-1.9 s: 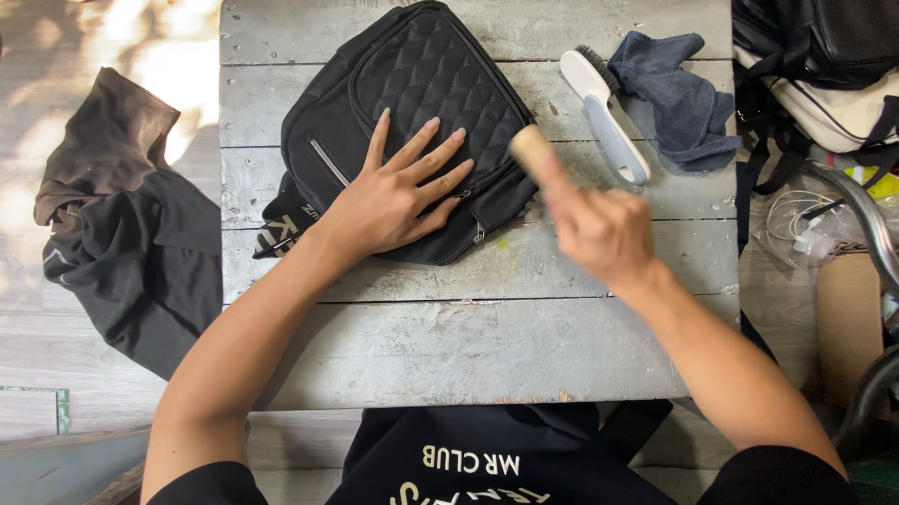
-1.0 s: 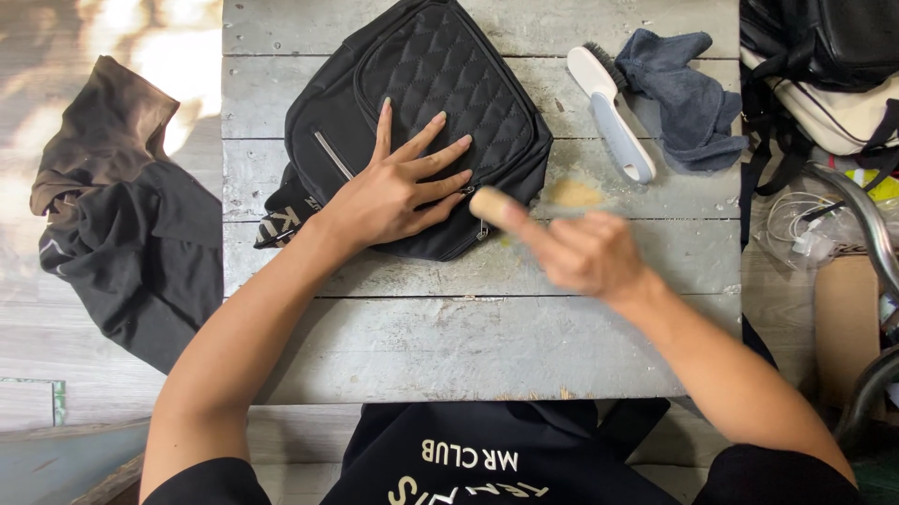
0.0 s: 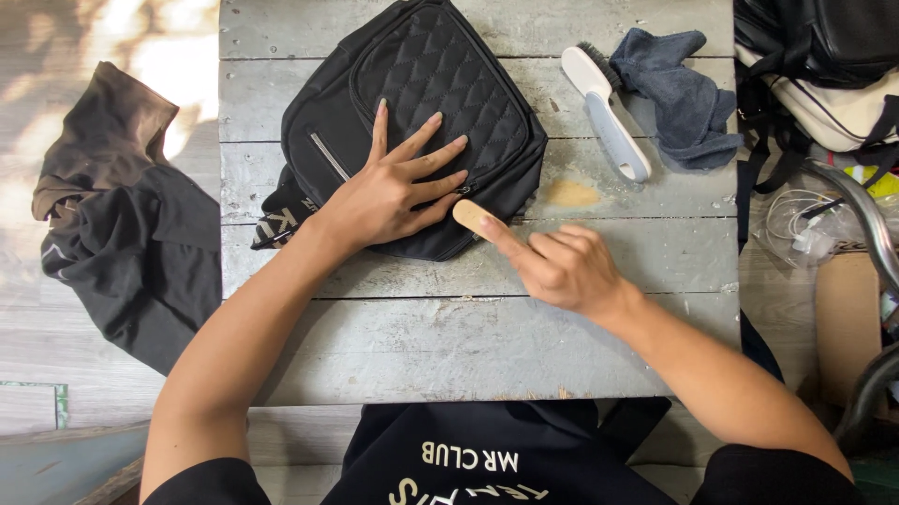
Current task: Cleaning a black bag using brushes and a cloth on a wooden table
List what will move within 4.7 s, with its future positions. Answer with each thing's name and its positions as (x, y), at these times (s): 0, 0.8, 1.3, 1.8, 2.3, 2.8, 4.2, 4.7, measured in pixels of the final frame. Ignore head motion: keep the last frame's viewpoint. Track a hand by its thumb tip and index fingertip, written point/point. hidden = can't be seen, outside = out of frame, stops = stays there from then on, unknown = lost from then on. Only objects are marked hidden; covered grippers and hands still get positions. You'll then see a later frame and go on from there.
wooden-handled brush: (497, 234) (510, 221) (569, 160) (545, 181) (605, 140) (570, 158) stops
blue-grey cloth: (677, 98) (677, 98) (677, 98) (677, 98) (677, 98) (677, 98) (513, 265) (492, 284)
white-handled scrub brush: (605, 112) (605, 112) (605, 112) (605, 112) (603, 88) (587, 102) stops
right hand: (511, 246)/(483, 220) (518, 227)/(492, 198) (568, 186)/(557, 145) (537, 200)/(520, 161) (583, 162)/(590, 131) (638, 111)/(684, 55) (518, 275)/(502, 209) (475, 326)/(441, 277)

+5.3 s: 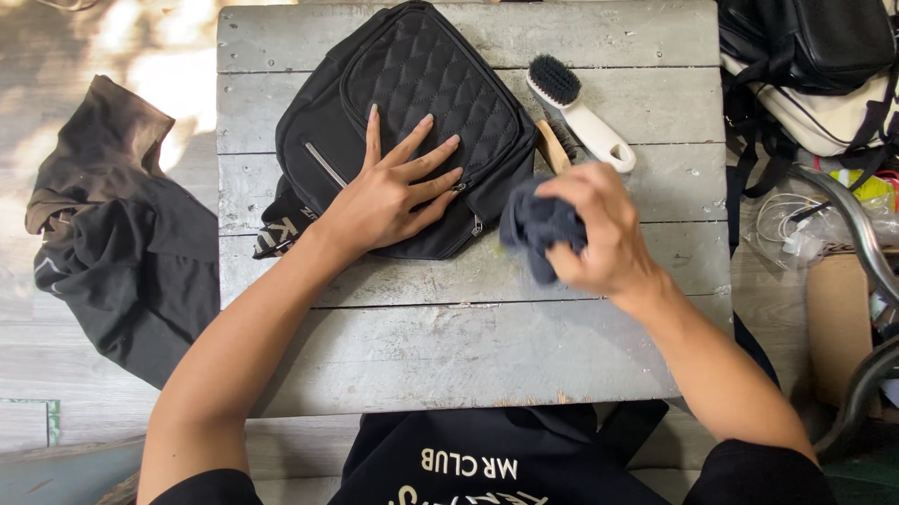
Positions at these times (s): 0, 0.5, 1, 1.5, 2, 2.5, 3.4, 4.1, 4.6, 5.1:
black quilted backpack: (403, 132) (403, 134) (404, 131) (405, 129) (403, 131) (408, 131) (407, 131) (380, 139) (380, 127) (390, 107)
blue-grey cloth: (542, 227) (490, 194) (515, 172) (478, 228) (544, 175) (647, 105) (665, 100) stops
left hand: (451, 195)/(462, 177) (449, 196)/(460, 179) (450, 197)/(460, 180) (445, 198)/(460, 180) (452, 201)/(456, 183) (461, 187)/(439, 183) (452, 198)/(447, 188) (437, 163)/(390, 138) (431, 157)/(407, 63) (491, 231)/(459, 134)
right hand: (550, 237)/(541, 190) (481, 212)/(476, 186) (512, 188)/(512, 161) (464, 248)/(457, 232) (535, 197)/(559, 169) (607, 130)/(641, 66) (477, 184)/(485, 190) (544, 200)/(582, 189) (563, 169)/(580, 179) (545, 176)/(566, 163)

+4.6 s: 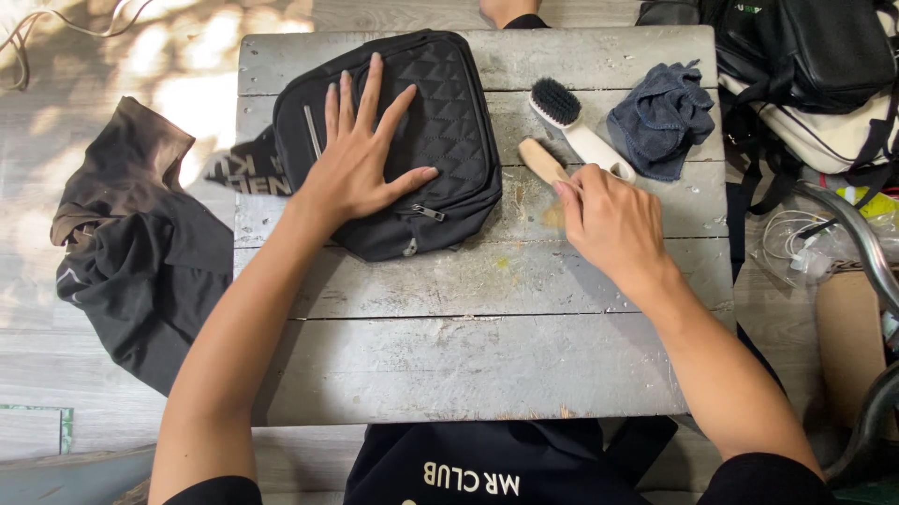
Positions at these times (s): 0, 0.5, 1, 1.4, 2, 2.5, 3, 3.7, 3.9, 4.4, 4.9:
black quilted backpack: (388, 144) (398, 126) (405, 94) (377, 101) (422, 174) (424, 177) (409, 201) (394, 196) (394, 196) (351, 193) (359, 183)
wooden-handled brush: (555, 174) (549, 173) (551, 168) (556, 153) (553, 169) (553, 167) (602, 139) (488, 271) (487, 265) (544, 221) (565, 192)
left hand: (436, 172)/(414, 86) (494, 244)/(463, 151) (456, 166)/(433, 127) (201, 122)/(261, 131) (354, 253)/(319, 279) (461, 156)/(457, 137) outside/(193, 8) (355, 117)/(339, 104) (355, 116)/(324, 103) (251, 147)/(234, 138) (261, 206)/(249, 180)
right hand: (563, 184)/(580, 194) (546, 191)/(566, 179) (546, 183)/(570, 177) (554, 171)/(575, 177) (541, 186)/(566, 200) (502, 215)/(557, 202) (560, 194)/(591, 189) (462, 300)/(490, 250) (465, 297)/(494, 251) (499, 242)/(538, 220) (513, 224)/(554, 198)

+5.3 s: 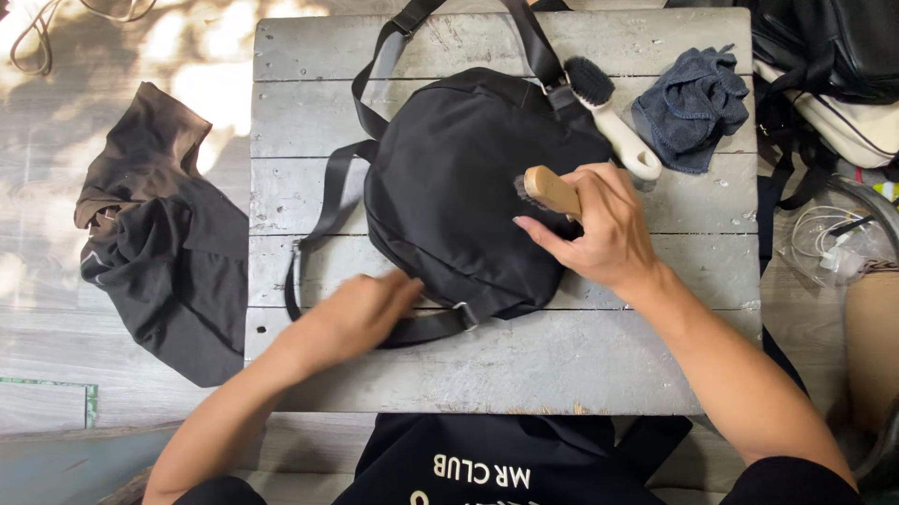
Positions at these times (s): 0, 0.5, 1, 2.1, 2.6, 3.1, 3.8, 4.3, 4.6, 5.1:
black quilted backpack: (480, 194) (483, 193) (493, 190) (493, 207) (493, 210) stops
wooden-handled brush: (559, 196) (519, 236) (520, 204) (435, 194) (464, 156) (430, 185) (407, 236) (448, 211) (443, 259) (509, 151)
left hand: (421, 290)/(404, 304) (393, 120)/(383, 98) (414, 144)/(411, 116) (403, 140)/(407, 140) (400, 139)/(408, 142) (388, 128)/(401, 131) (396, 135)/(402, 136) (399, 138)/(402, 142) stops
right hand: (523, 216)/(566, 208) (501, 245)/(553, 240) (525, 217)/(498, 186) (450, 207)/(416, 181) (481, 159)/(440, 128) (440, 203)/(410, 173) (421, 249)/(388, 231) (482, 208)/(441, 198) (474, 270)/(428, 257) (524, 153)/(493, 119)

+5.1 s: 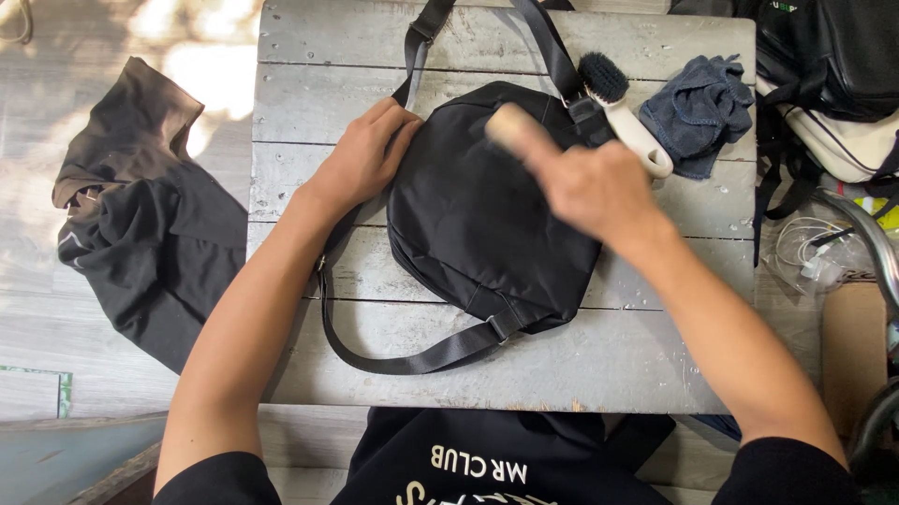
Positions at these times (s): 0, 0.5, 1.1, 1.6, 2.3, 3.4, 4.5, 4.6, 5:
black quilted backpack: (500, 205) (502, 201) (497, 202) (499, 200) (506, 202) (479, 183) (492, 182) stops
wooden-handled brush: (528, 143) (510, 191) (554, 159) (556, 167) (555, 182) (494, 259) (468, 249) (510, 180) (569, 161)
left hand: (417, 125)/(418, 131) (418, 121)/(419, 124) (412, 121)/(409, 124) (435, 147)/(421, 126) (479, 233)/(471, 171) (412, 131)/(421, 87) (438, 148)/(434, 93) (438, 152)/(434, 94) (449, 169)/(435, 93)
right hand: (542, 146)/(514, 110) (515, 208)/(497, 186) (560, 168)/(548, 127) (553, 183)/(548, 130) (568, 201)/(544, 169) (518, 264)/(480, 251) (496, 253)/(458, 242) (536, 186)/(500, 155) (574, 177)/(566, 142)

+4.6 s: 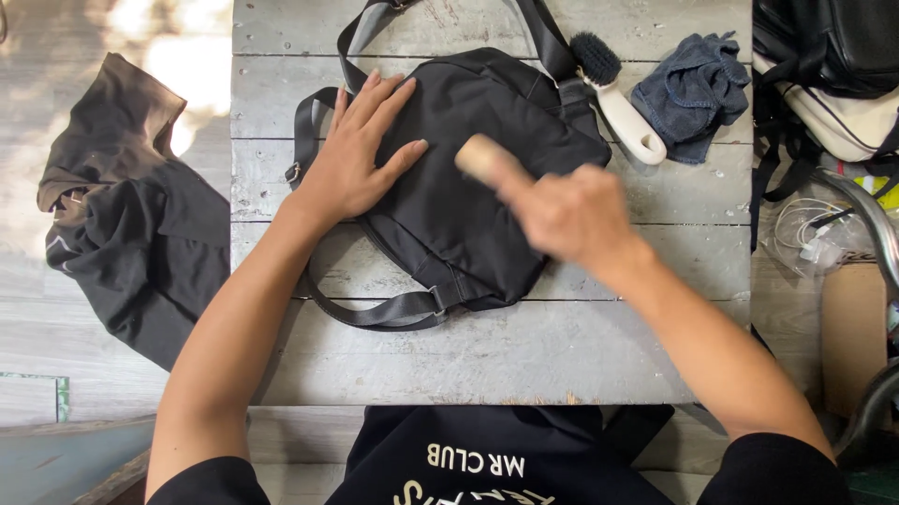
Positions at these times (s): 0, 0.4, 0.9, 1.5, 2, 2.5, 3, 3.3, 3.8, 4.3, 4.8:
wooden-handled brush: (497, 171) (558, 149) (525, 223) (591, 180) (541, 242) (515, 243) (495, 255) (489, 210) (489, 175) (634, 124) (642, 207)
left hand: (422, 144)/(415, 83) (434, 162)/(416, 82) (436, 162)/(415, 82) (435, 164)/(418, 84) (437, 164)/(416, 81) (435, 165)/(416, 85) (434, 166)/(414, 83) (416, 139)/(412, 86) (406, 134)/(412, 87) (451, 185)/(464, 143) (485, 266)/(511, 231)
right hand: (524, 176)/(485, 145) (565, 166)/(555, 130) (536, 243)/(519, 210) (611, 199)/(593, 173) (554, 264)/(540, 254) (539, 242)/(515, 214) (527, 269)/(488, 250) (498, 226)/(472, 189) (512, 187)/(473, 160) (643, 153)/(654, 107) (633, 227)/(652, 199)

